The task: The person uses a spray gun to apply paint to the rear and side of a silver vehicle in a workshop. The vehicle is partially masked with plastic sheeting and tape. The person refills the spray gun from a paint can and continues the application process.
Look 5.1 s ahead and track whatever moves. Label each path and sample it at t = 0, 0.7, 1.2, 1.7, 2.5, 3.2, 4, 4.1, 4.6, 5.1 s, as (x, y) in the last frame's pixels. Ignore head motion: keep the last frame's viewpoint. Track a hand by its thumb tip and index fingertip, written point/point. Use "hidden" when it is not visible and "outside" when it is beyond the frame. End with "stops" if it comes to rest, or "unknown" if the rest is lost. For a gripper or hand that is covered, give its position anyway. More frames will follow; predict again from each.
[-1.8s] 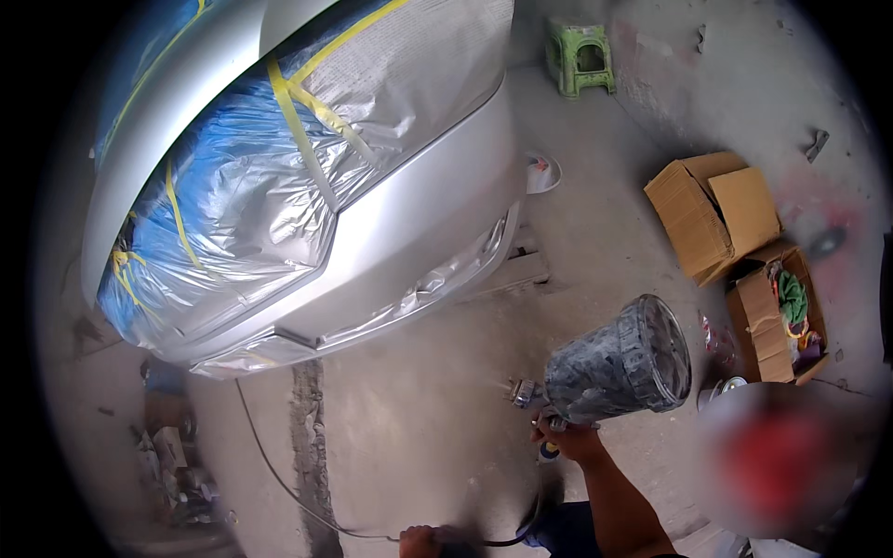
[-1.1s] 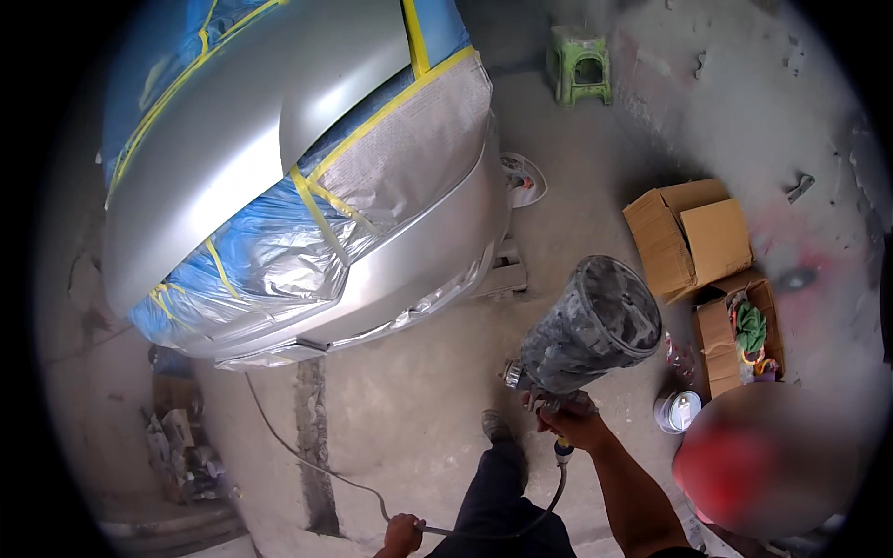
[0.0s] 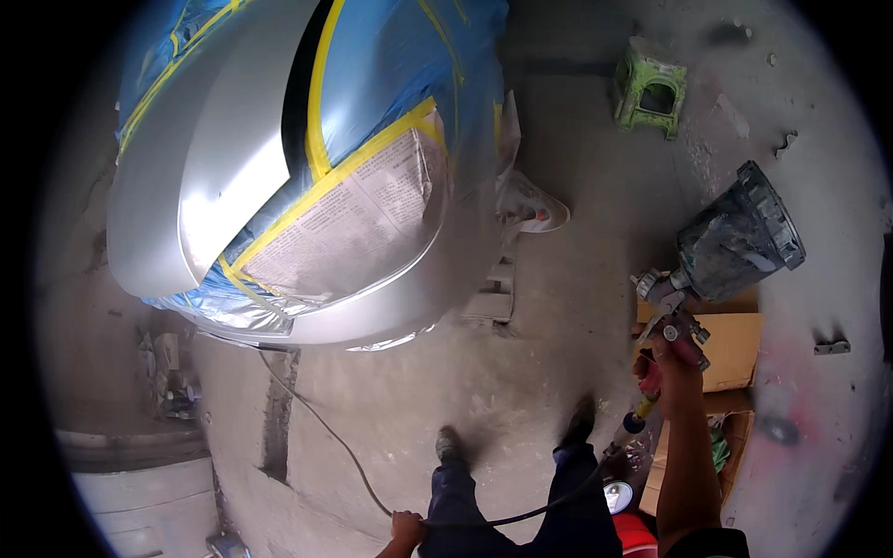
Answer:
spray gun with paint cup: (705, 272) (671, 181) (625, 285) (625, 266) (594, 321) (577, 331) (534, 366) (541, 350) (530, 339) (584, 367)
dark air hose: (370, 488) (456, 507) (455, 511) (467, 502) (471, 513) (471, 520) (472, 515) (471, 518) (464, 524) (463, 533)
left hand: (426, 527)/(423, 524) (531, 544)/(524, 545) (528, 553)/(524, 556) (541, 538)/(537, 538) (544, 540)/(538, 536) (535, 542)/(529, 539) (546, 537)/(539, 536) (545, 538)/(538, 538) (528, 539)/(526, 543) (532, 544)/(527, 543)
right hand: (659, 336)/(649, 331) (654, 239)/(650, 249) (606, 342)/(604, 345) (595, 317)/(598, 322) (572, 370)/(574, 362) (558, 371)/(559, 367) (529, 400)/(532, 399) (530, 387)/(532, 387) (516, 374)/(515, 374) (553, 397)/(553, 390)

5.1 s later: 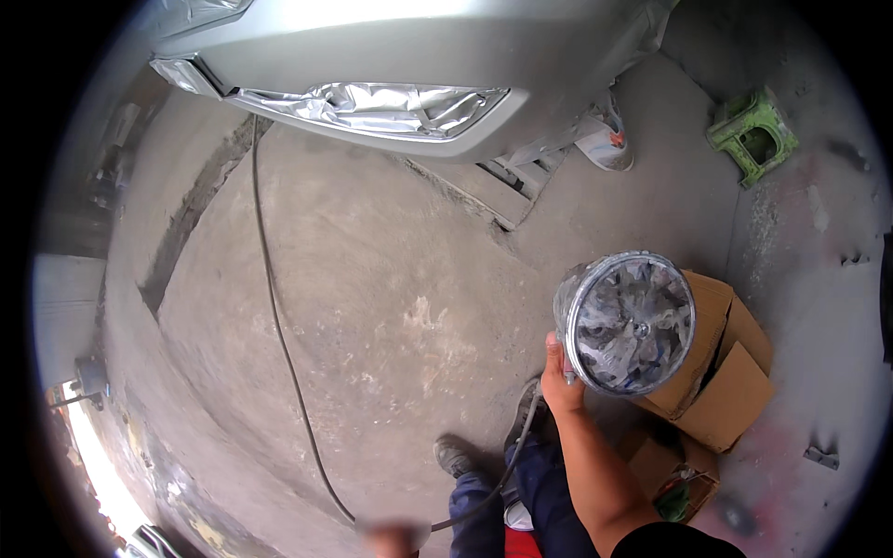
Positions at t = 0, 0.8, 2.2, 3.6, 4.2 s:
spray gun with paint cup: (614, 328) (596, 418) (667, 342) (695, 467) (705, 504)
dark air hose: (324, 474) (319, 470) (317, 439) (196, 437) (173, 374)
left hand: (407, 528)/(401, 525) (419, 536)/(410, 540) (406, 522)/(396, 517) (279, 531)/(273, 532) (206, 472)/(204, 467)
right hand: (550, 347)/(552, 338) (563, 408)/(581, 379) (638, 376)/(633, 351) (440, 529)/(431, 474) (595, 492)/(592, 463)

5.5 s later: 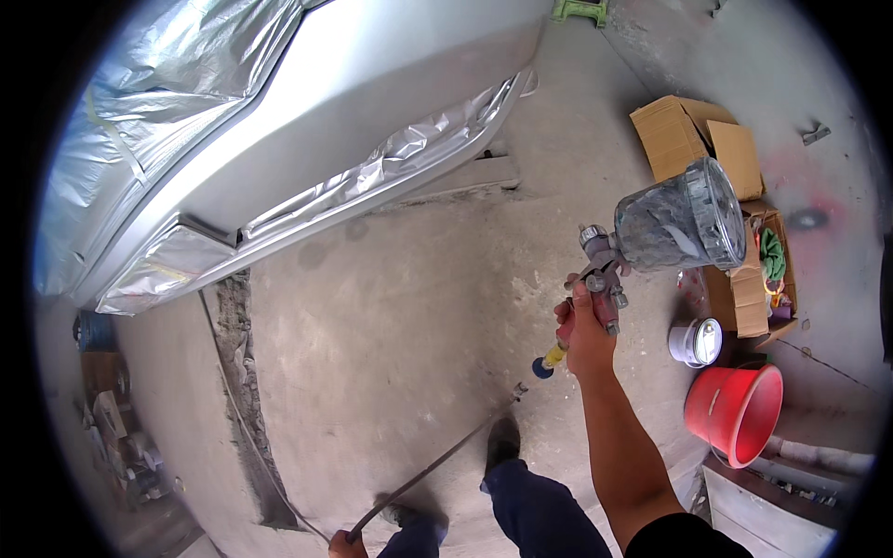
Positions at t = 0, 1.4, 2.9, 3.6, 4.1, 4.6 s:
spray gun with paint cup: (645, 240) (572, 252) (614, 241) (636, 189) (550, 265) (360, 304)
dark air hose: (398, 491) (339, 440) (415, 434) (444, 410) (350, 429) (325, 478)
left hand: (355, 532)/(350, 540) (283, 499)/(280, 501) (387, 435)/(374, 437) (393, 421)/(383, 421) (300, 439)/(293, 448) (265, 492)/(262, 499)
right hand: (573, 290)/(569, 289) (529, 266)/(517, 275) (586, 290)/(576, 293) (598, 233)/(601, 239) (499, 306)/(495, 302) (353, 355)/(355, 357)

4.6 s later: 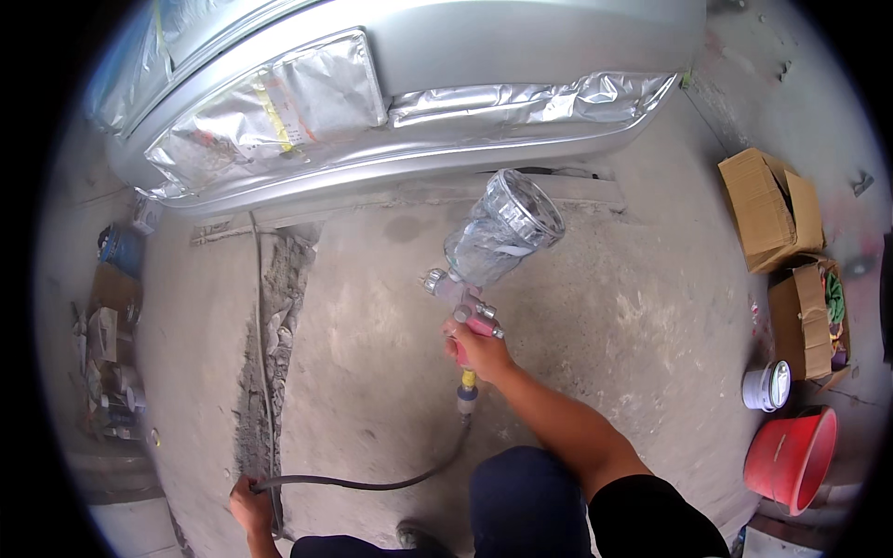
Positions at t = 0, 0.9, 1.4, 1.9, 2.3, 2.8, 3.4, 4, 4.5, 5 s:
spray gun with paint cup: (481, 261) (400, 249) (566, 247) (290, 196) (726, 307) (502, 252) (673, 312) (401, 291) (331, 266) (321, 279)
dark air hose: (349, 484) (332, 491) (335, 477) (330, 495) (364, 474) (356, 502) (354, 528) outside (268, 553) (253, 550)
left hand: (261, 479)/(253, 486) (261, 492)/(254, 497) (266, 471)/(256, 474) (264, 489)/(256, 491) (286, 468)/(276, 467) (264, 485)/(260, 484) (297, 551)/(290, 554) outside outside outside
right hand: (456, 321)/(453, 328) (379, 320)/(388, 318) (502, 309)/(505, 309) (292, 293)/(309, 287) (656, 330)/(644, 330) (485, 308)/(478, 312) (617, 333)/(608, 330) (357, 317)/(360, 322) (310, 308)/(313, 318) (293, 317)/(299, 326)

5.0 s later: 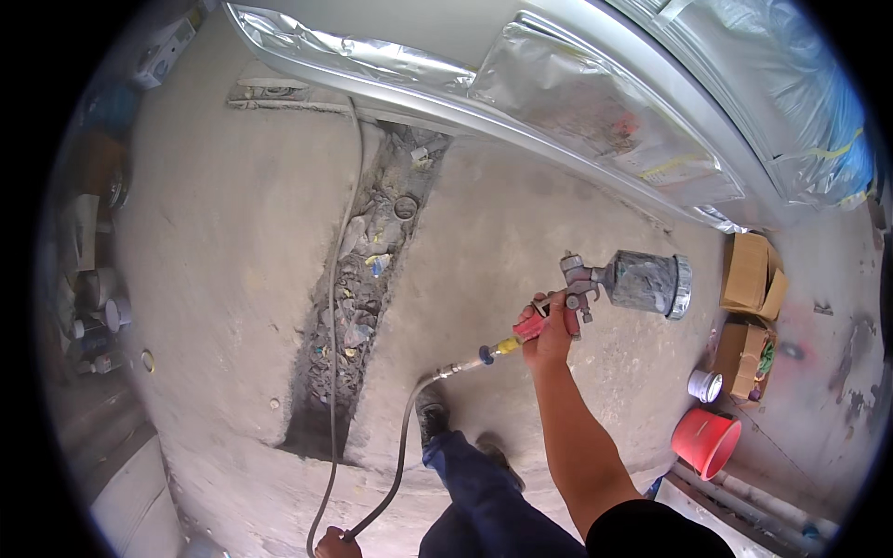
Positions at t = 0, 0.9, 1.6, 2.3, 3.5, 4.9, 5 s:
spray gun with paint cup: (614, 286) (680, 441) (718, 543) outside outside hidden hidden
dark air hose: (386, 499) (369, 517) outside outside outside hidden hidden
left hand: (348, 535)/(343, 536) (326, 545)/(320, 539) outside outside outside unknown
right hand: (560, 295)/(550, 298) (648, 431)/(634, 426) outside/(674, 550) outside outside unknown

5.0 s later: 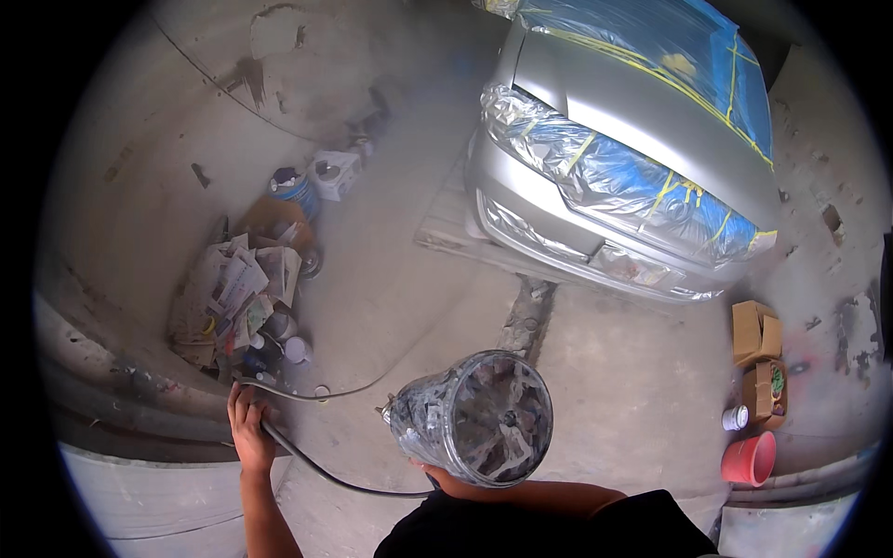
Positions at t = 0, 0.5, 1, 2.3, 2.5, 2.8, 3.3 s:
spray gun with paint cup: (463, 423) (363, 296) (328, 219) (344, 89) (349, 81) (355, 73) (386, 59)
dark air hose: (321, 470) (259, 316) (252, 225) (416, 146) (404, 139) (401, 130) (419, 121)
left hand: (262, 413)/(263, 406) (244, 259)/(244, 247) (260, 189)/(262, 182) (325, 102)/(328, 102) (333, 97)/(336, 95) (352, 84)/(356, 83) (378, 70)/(383, 67)
right hand: (423, 470)/(414, 461) (343, 337)/(337, 321) (299, 250)/(303, 237) (351, 103)/(360, 91) (352, 94)/(362, 85) (355, 82)/(366, 73) (382, 70)/(394, 63)

